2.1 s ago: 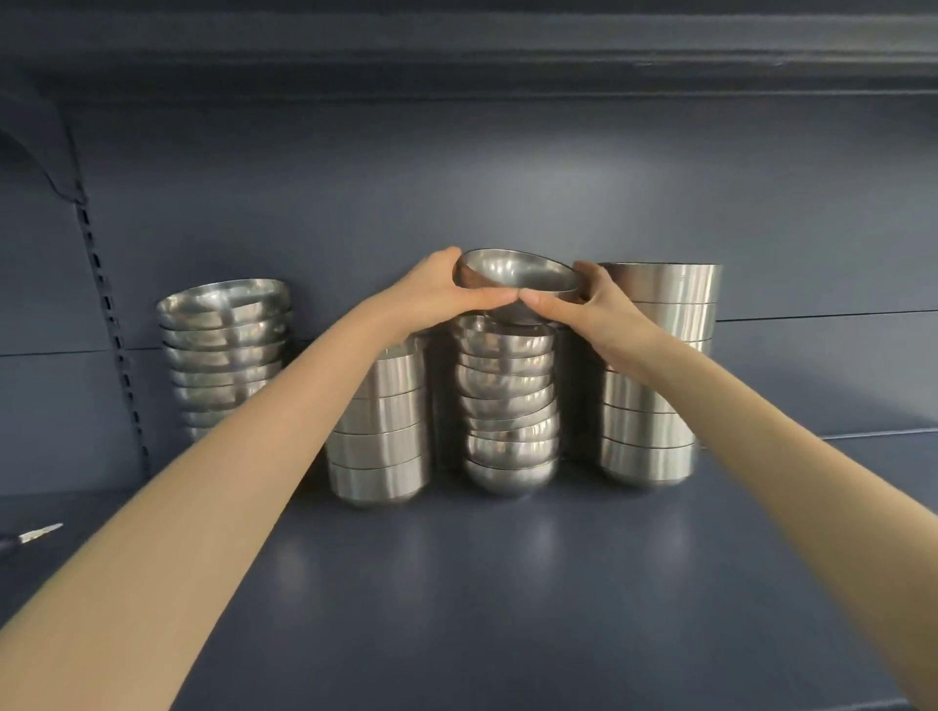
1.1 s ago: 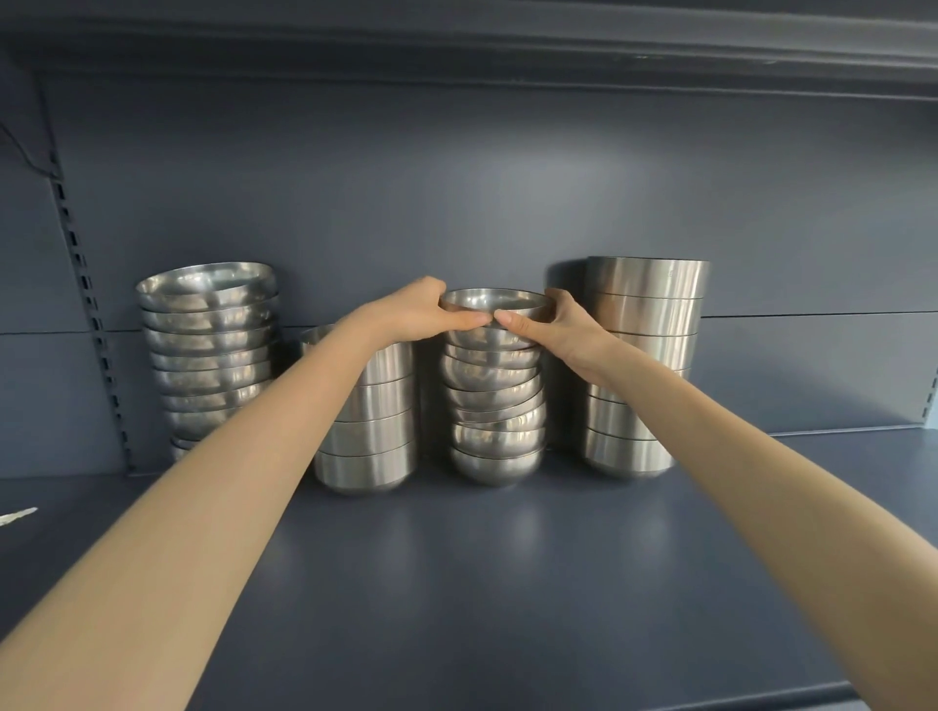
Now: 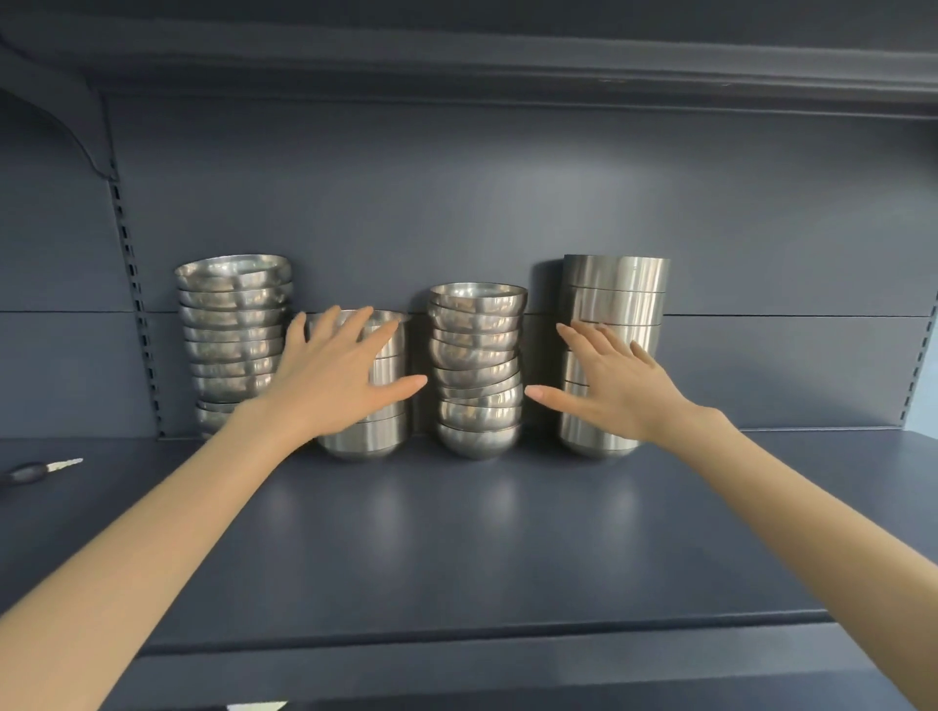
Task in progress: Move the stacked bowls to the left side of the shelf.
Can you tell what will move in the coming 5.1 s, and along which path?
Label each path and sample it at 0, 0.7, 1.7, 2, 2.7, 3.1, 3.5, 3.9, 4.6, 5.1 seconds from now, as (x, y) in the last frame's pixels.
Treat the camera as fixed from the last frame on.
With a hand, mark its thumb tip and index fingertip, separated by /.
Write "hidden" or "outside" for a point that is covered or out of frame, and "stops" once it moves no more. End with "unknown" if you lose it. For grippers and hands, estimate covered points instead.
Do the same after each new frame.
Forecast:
stack of rounded steel bowls: (234, 306) (234, 306) (224, 305) (240, 305) (247, 306) (236, 306) (236, 304) (224, 278) (162, 274) (8, 271)
left hand: (427, 376)/(395, 317) (194, 401)/(195, 345) (185, 337)/(188, 280) (214, 326)/(203, 273) (223, 352)/(205, 267) (202, 362)/(187, 257) (203, 356)/(194, 250) (181, 329)/(177, 220) (108, 329)/(102, 195) outside
right hand: (529, 387)/(561, 319) (281, 426)/(341, 351) (165, 328)/(280, 273) (187, 320)/(291, 271) (216, 343)/(298, 278) (207, 359)/(293, 271) (201, 349)/(291, 264) (199, 327)/(284, 239) (122, 328)/(234, 217) outside/(102, 195)

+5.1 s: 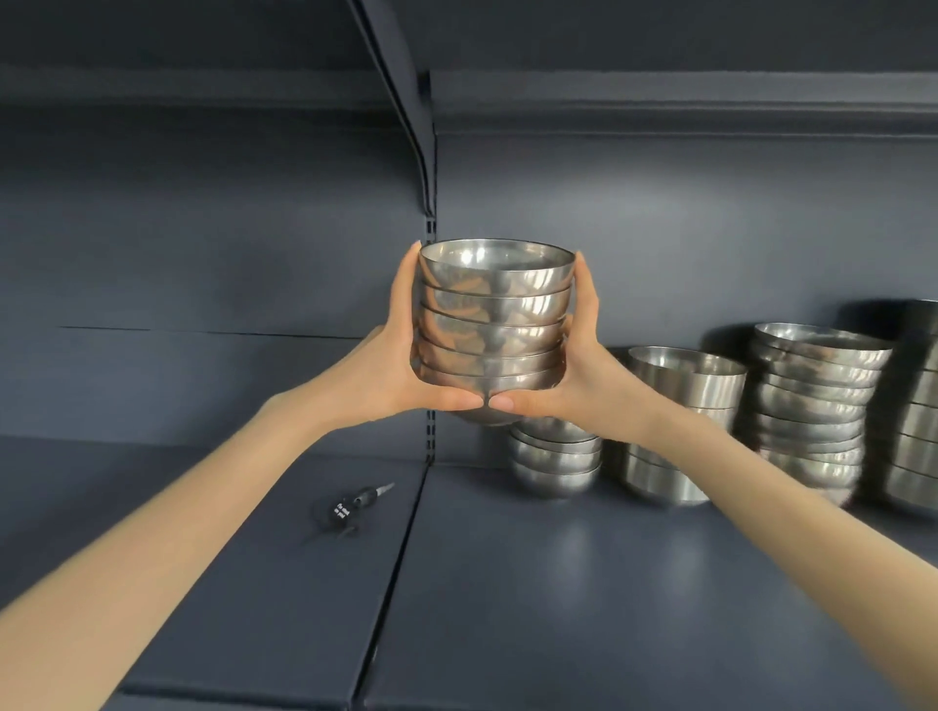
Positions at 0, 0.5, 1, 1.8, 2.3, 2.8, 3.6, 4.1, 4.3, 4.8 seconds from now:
stack of rounded steel bowls: (492, 327) (185, 347) outside outside outside outside outside outside outside outside
left hand: (483, 402)/(417, 233) (196, 431)/(126, 237) outside outside outside outside outside outside outside outside
right hand: (492, 396)/(576, 252) (219, 428)/(330, 265) outside/(35, 281) outside outside outside outside outside outside outside

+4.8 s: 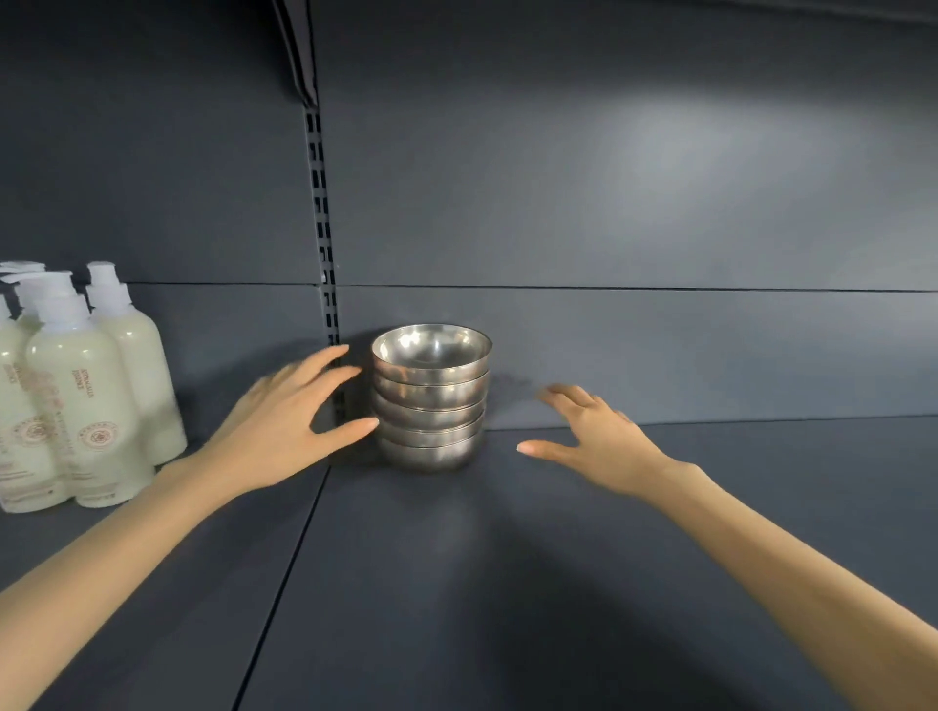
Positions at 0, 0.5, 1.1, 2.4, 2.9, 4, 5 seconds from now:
left hand: (381, 419)/(363, 360) (572, 505)/(507, 402) outside outside outside outside outside
right hand: (518, 442)/(533, 381) (915, 567)/(905, 459) unknown

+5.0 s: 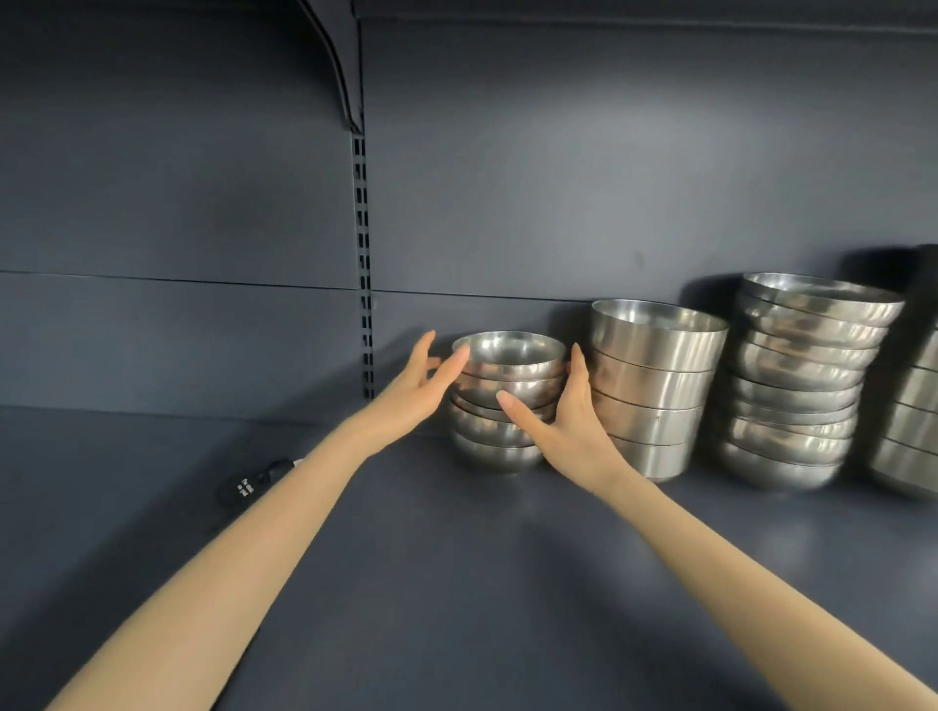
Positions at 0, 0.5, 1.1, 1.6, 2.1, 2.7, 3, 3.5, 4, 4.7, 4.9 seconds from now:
stack of rounded steel bowls: (506, 399) (507, 397) (500, 402) (488, 364) (471, 375) (227, 399) outside outside outside outside outside
left hand: (474, 349)/(441, 323) (495, 373)/(471, 338) (489, 389)/(459, 346) (466, 343)/(443, 294) (450, 341)/(417, 290) (113, 368)/(149, 288) outside outside outside outside outside
right hand: (496, 398)/(573, 343) (510, 378)/(564, 346) (512, 395)/(558, 352) (499, 356)/(547, 304) (483, 358)/(532, 296) (186, 373)/(286, 287) outside outside outside outside outside

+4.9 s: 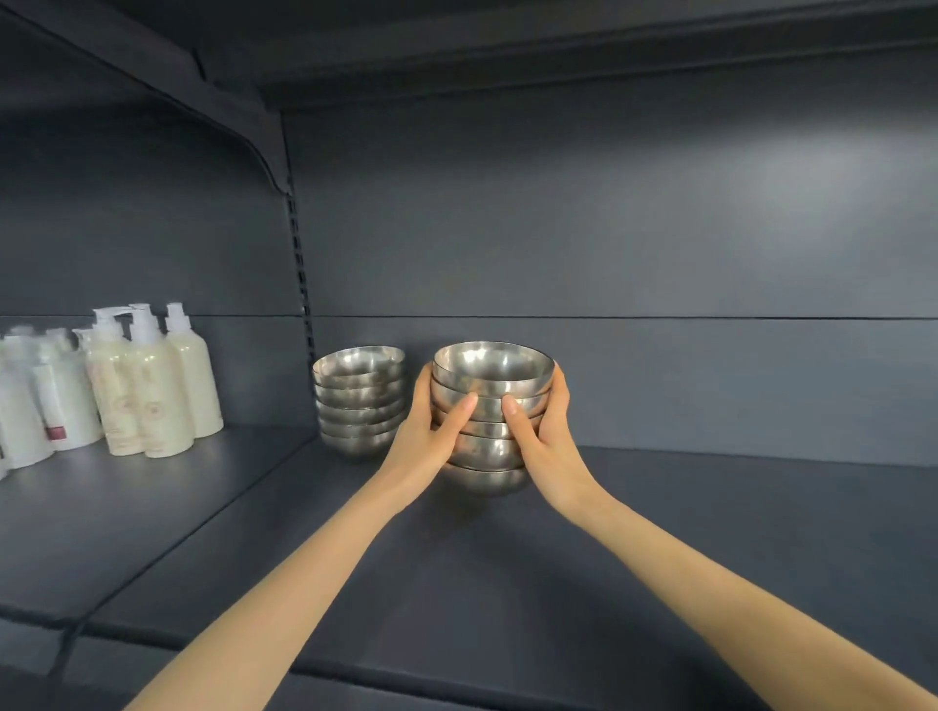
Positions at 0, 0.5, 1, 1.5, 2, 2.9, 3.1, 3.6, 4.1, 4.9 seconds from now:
stack of rounded steel bowls: (490, 415) (457, 416) (456, 413) (453, 404) (443, 408) (443, 408) (443, 408) hidden hidden hidden
left hand: (470, 398)/(450, 360) (444, 407)/(417, 368) (455, 471)/(421, 370) (446, 461)/(429, 363) (417, 425)/(405, 380) (661, 703)/(588, 539) outside/(772, 569) outside unknown
right hand: (497, 398)/(540, 353) (456, 404)/(504, 366) (447, 469)/(506, 365) (448, 470)/(491, 366) (470, 460)/(503, 374) outside unknown

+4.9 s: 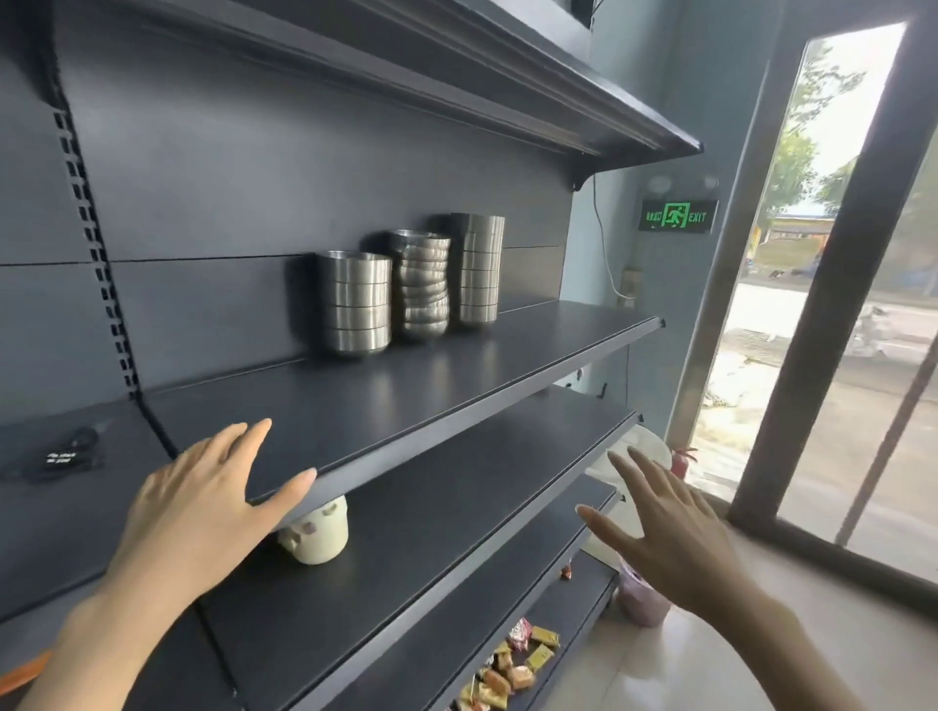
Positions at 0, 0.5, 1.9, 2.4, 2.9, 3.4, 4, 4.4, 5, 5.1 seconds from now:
stack of four straight-sided steel bowls: (356, 302) (356, 302) (356, 303) (354, 304) (357, 302) (360, 303) (368, 294) (363, 298) (243, 323) (202, 333)
left hand: (320, 461)/(267, 407) (369, 358)/(323, 324) (366, 284)/(318, 261) (360, 287)/(309, 268) (360, 284)/(318, 268) (366, 283)/(324, 267) (380, 270)/(333, 250) (370, 274)/(334, 249) (247, 287)/(170, 246) (199, 294)/(106, 248)
right hand: (587, 514)/(605, 440) (524, 368)/(532, 337) (378, 296)/(385, 269) (372, 296)/(385, 268) (379, 290)/(389, 265) (380, 290)/(390, 264) (400, 277)/(399, 252) (396, 280)/(392, 251) (282, 298)/(293, 253) (240, 305)/(258, 256)

